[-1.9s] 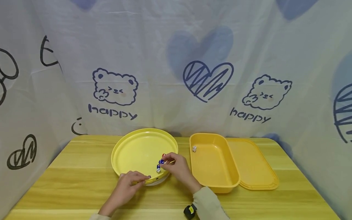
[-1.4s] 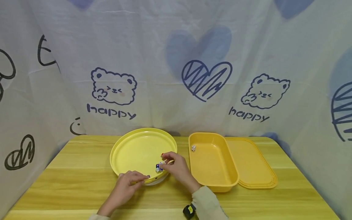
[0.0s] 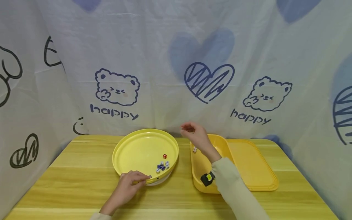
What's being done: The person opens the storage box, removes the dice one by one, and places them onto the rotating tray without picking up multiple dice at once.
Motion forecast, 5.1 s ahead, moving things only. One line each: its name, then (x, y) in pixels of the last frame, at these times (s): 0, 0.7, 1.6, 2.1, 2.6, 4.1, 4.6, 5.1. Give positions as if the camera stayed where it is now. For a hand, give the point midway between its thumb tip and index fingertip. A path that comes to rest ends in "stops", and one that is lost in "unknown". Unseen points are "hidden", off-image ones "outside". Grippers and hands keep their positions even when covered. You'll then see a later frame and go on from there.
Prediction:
white die: (195, 150) (195, 150) (195, 150) (195, 151) (196, 151) (192, 140) (189, 141) (183, 144)
right hand: (180, 128) (193, 136) (193, 150) (193, 151) (194, 151) (190, 139) (187, 140) (181, 143)

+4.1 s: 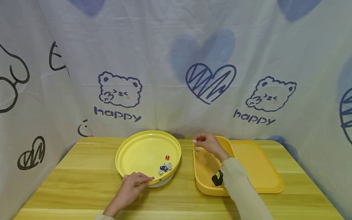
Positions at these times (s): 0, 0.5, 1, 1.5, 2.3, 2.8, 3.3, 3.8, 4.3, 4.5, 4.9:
white die: (195, 141) (191, 142) (185, 145) (173, 156) (165, 165) (164, 168) (164, 172) stops
right hand: (192, 140) (190, 141) (183, 144) (172, 155) (163, 162) (164, 161) (165, 158) (175, 143) (193, 137) (195, 139) (198, 146)

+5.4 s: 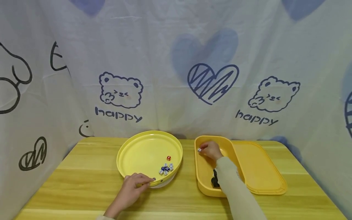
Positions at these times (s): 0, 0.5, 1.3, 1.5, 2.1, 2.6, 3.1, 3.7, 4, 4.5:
white die: (200, 150) (200, 148) (198, 139) (194, 139) (185, 147) (176, 160) (172, 164) (163, 164) stops
right hand: (198, 149) (198, 147) (196, 138) (192, 137) (183, 145) (174, 157) (170, 160) (162, 161) stops

